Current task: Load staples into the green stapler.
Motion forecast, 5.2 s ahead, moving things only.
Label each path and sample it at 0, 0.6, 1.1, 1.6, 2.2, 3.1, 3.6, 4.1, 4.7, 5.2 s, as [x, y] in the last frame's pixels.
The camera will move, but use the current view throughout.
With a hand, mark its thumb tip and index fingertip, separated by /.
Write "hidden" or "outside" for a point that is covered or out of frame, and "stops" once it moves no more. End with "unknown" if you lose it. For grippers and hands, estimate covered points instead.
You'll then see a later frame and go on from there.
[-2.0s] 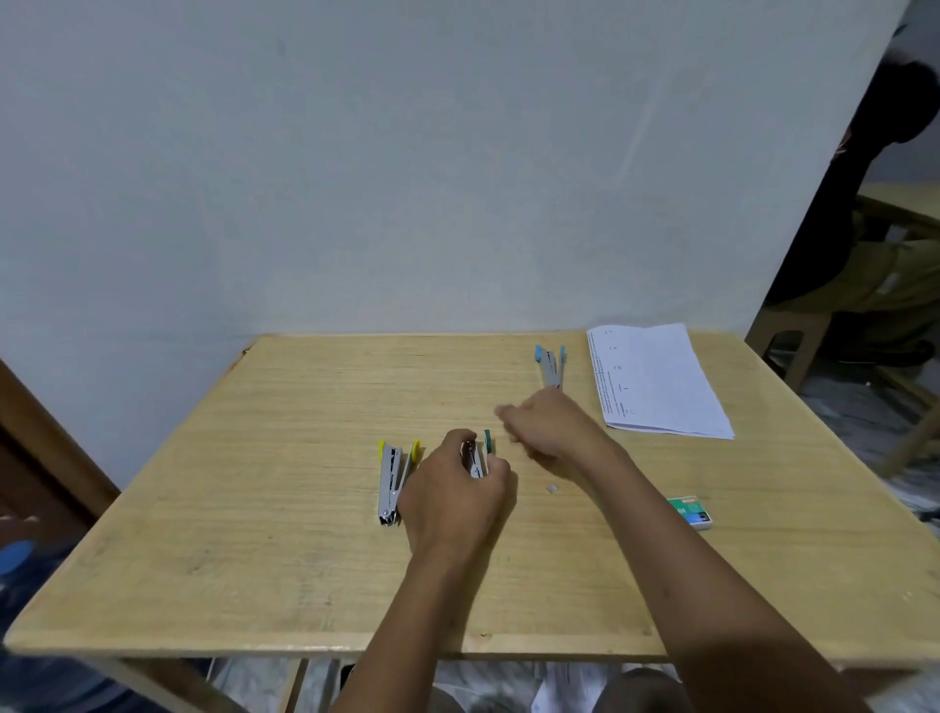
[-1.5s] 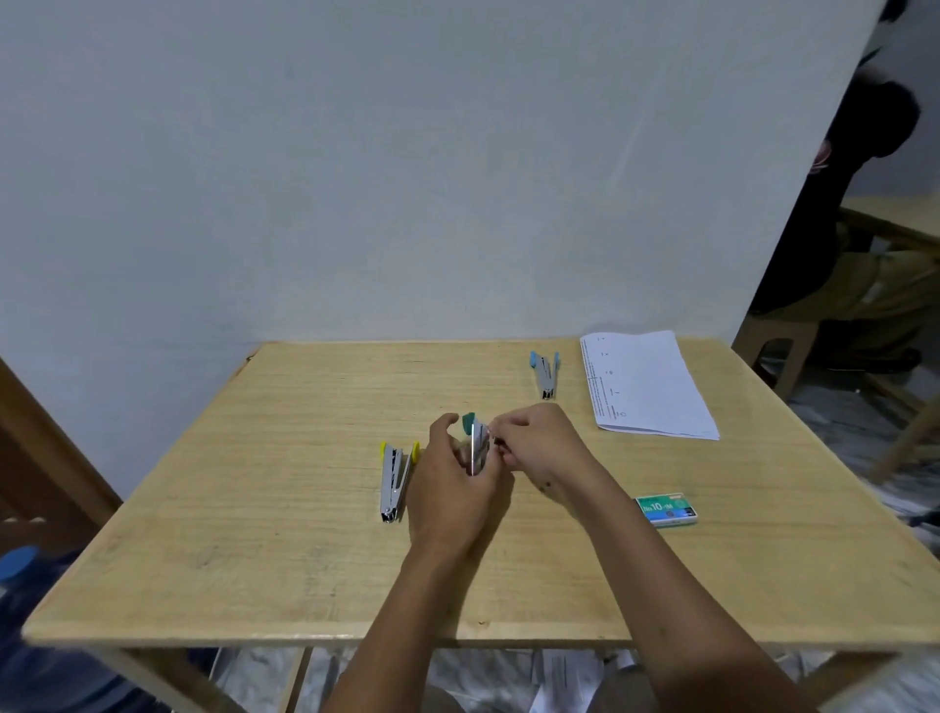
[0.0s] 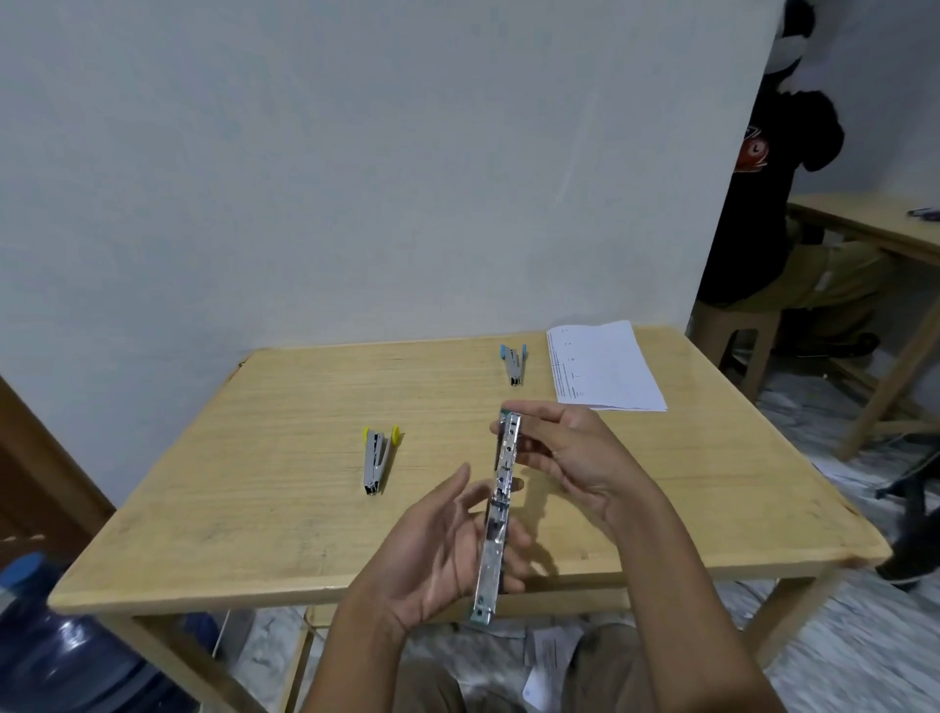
green stapler: [496, 515] [479, 530] [469, 534] [475, 533] [465, 522] [452, 522] [460, 519] [471, 454] [503, 464] [445, 509]
left hand: [484, 464]/[523, 490] [480, 457]/[502, 489] [468, 462]/[500, 481] [479, 461]/[496, 485] [476, 454]/[495, 476] [457, 449]/[477, 475] [472, 452]/[481, 488] [471, 454]/[492, 479] [500, 463]/[507, 451] [442, 445]/[466, 448]
right hand: [508, 421]/[501, 411] [489, 453]/[473, 443] [481, 485]/[479, 484] [491, 490]/[486, 484] [485, 484]/[481, 479] [515, 437]/[486, 434] [472, 450]/[469, 442] [491, 453]/[465, 444] [502, 467]/[473, 452] [544, 427]/[522, 418]

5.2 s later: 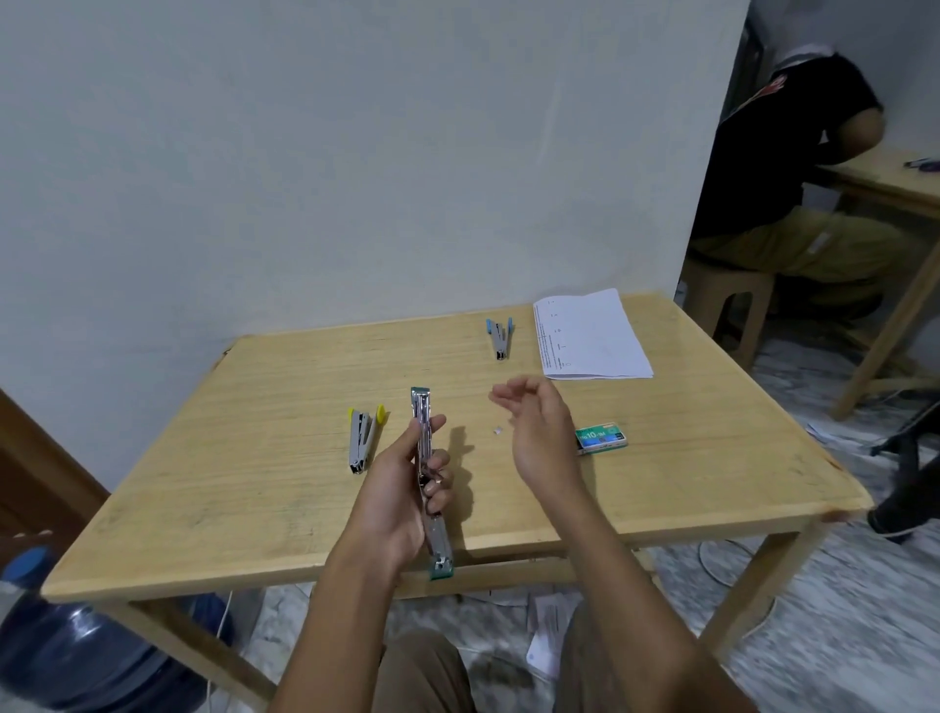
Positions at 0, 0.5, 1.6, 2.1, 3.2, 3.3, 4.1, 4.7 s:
left hand: [423, 419]/[448, 421] [411, 425]/[434, 419] [418, 423]/[441, 420] [424, 423]/[442, 442] [427, 436]/[450, 436] stops
right hand: [527, 397]/[503, 389] [510, 388]/[487, 383] [485, 393]/[481, 390] [425, 441]/[412, 435] [421, 447]/[419, 449] [424, 450]/[421, 454] [424, 441]/[428, 447] [426, 438]/[432, 444]

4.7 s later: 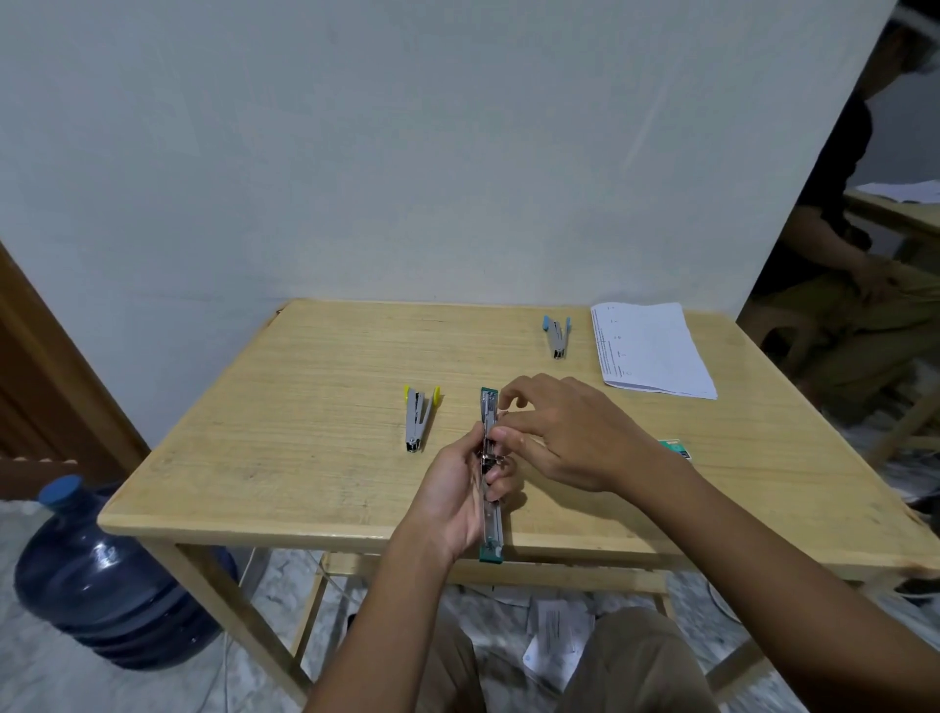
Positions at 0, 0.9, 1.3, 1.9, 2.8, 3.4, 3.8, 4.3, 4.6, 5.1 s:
right hand: [499, 428]/[494, 434] [499, 456]/[495, 450] [491, 428]/[486, 424] [493, 443]/[492, 440] [494, 423]/[492, 422] [491, 417]/[485, 414] [493, 419]/[485, 424] [496, 413]/[499, 421] stops

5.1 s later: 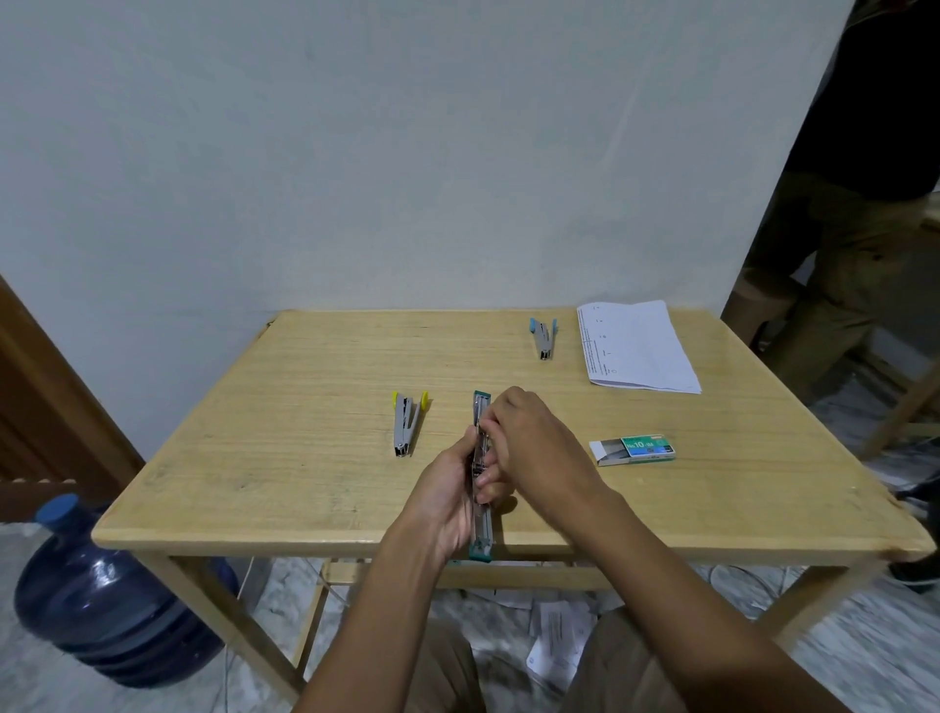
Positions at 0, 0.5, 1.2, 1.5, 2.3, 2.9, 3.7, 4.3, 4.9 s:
green stapler: [480, 476] [481, 476] [480, 475] [480, 475] [482, 476] [482, 477] [485, 436] [509, 432] [568, 409]
left hand: [479, 426]/[499, 441] [479, 428]/[500, 438] [479, 425]/[500, 445] [477, 427]/[508, 439] [480, 426]/[494, 457] [478, 427]/[495, 457] [481, 422]/[512, 427] [510, 432]/[537, 440] [498, 419]/[533, 431]
right hand: [485, 417]/[484, 423] [483, 420]/[484, 421] [489, 425]/[479, 420] [486, 432]/[477, 423] [485, 423]/[481, 426] [489, 412]/[488, 419] [508, 459]/[501, 432] [517, 380]/[490, 403] [571, 350]/[544, 373]

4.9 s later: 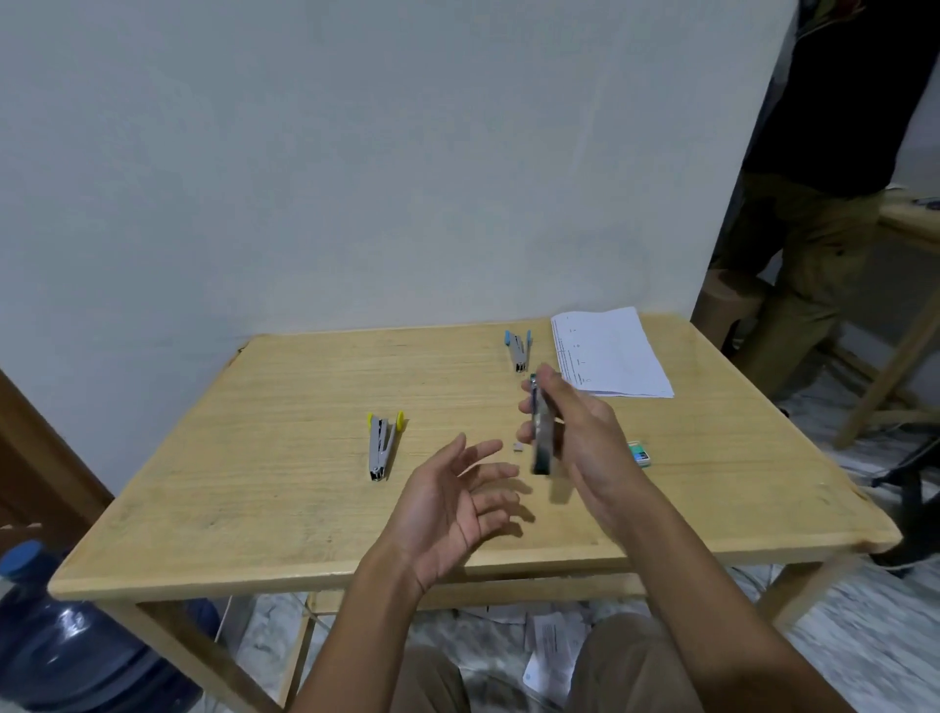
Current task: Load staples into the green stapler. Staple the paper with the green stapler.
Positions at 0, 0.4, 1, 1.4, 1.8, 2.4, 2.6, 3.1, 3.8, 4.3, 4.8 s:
green stapler: [542, 423] [694, 395] [710, 375] [735, 357] [682, 367] [656, 380] [643, 388] [589, 413] [602, 411] [612, 418] [572, 481]
white printed paper: [608, 353] [608, 353] [609, 352] [615, 332] [574, 347] [542, 363] [537, 362] [503, 339] [481, 365] [501, 355] [485, 350]
left hand: [474, 436]/[510, 446] [594, 354]/[577, 361] [586, 362]/[571, 361] [569, 335]/[572, 341] [519, 376]/[532, 357] [499, 344]/[500, 354] [490, 329]/[497, 339] [484, 346]/[494, 348] [457, 354]/[474, 348] [502, 400]/[516, 398] [490, 397]/[503, 412]
right hand: [541, 364]/[518, 387] [674, 330]/[658, 366] [681, 344]/[686, 379] [698, 327]/[694, 357] [643, 329]/[643, 352] [603, 352]/[624, 371] [592, 365]/[591, 374] [536, 386]/[540, 403] [553, 385]/[559, 398] [565, 390]/[566, 398] [549, 431]/[529, 452]

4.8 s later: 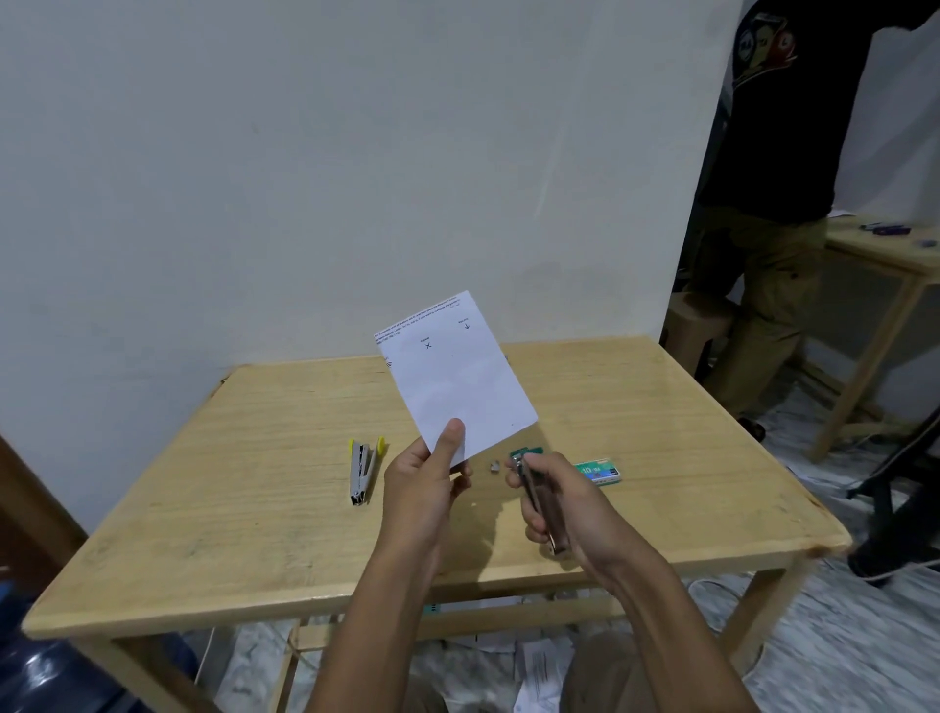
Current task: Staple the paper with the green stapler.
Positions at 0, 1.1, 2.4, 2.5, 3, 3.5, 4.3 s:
green stapler: [540, 498] [548, 483] [578, 443] [591, 439] [647, 405] [667, 377] [535, 424]
white printed paper: [455, 376] [473, 392] [490, 410] [507, 409] [568, 378] [585, 368] [581, 369]
left hand: [460, 421]/[473, 435] [478, 439]/[491, 448] [486, 447]/[497, 455] [484, 450]/[487, 444] [548, 395]/[552, 395] [561, 388]/[562, 382] [385, 464]/[360, 453]
right hand: [517, 451]/[500, 472] [531, 431]/[521, 457] [543, 428]/[545, 441] [555, 426]/[557, 439] [623, 397]/[634, 418] [644, 365]/[650, 388] [516, 429]/[522, 441]

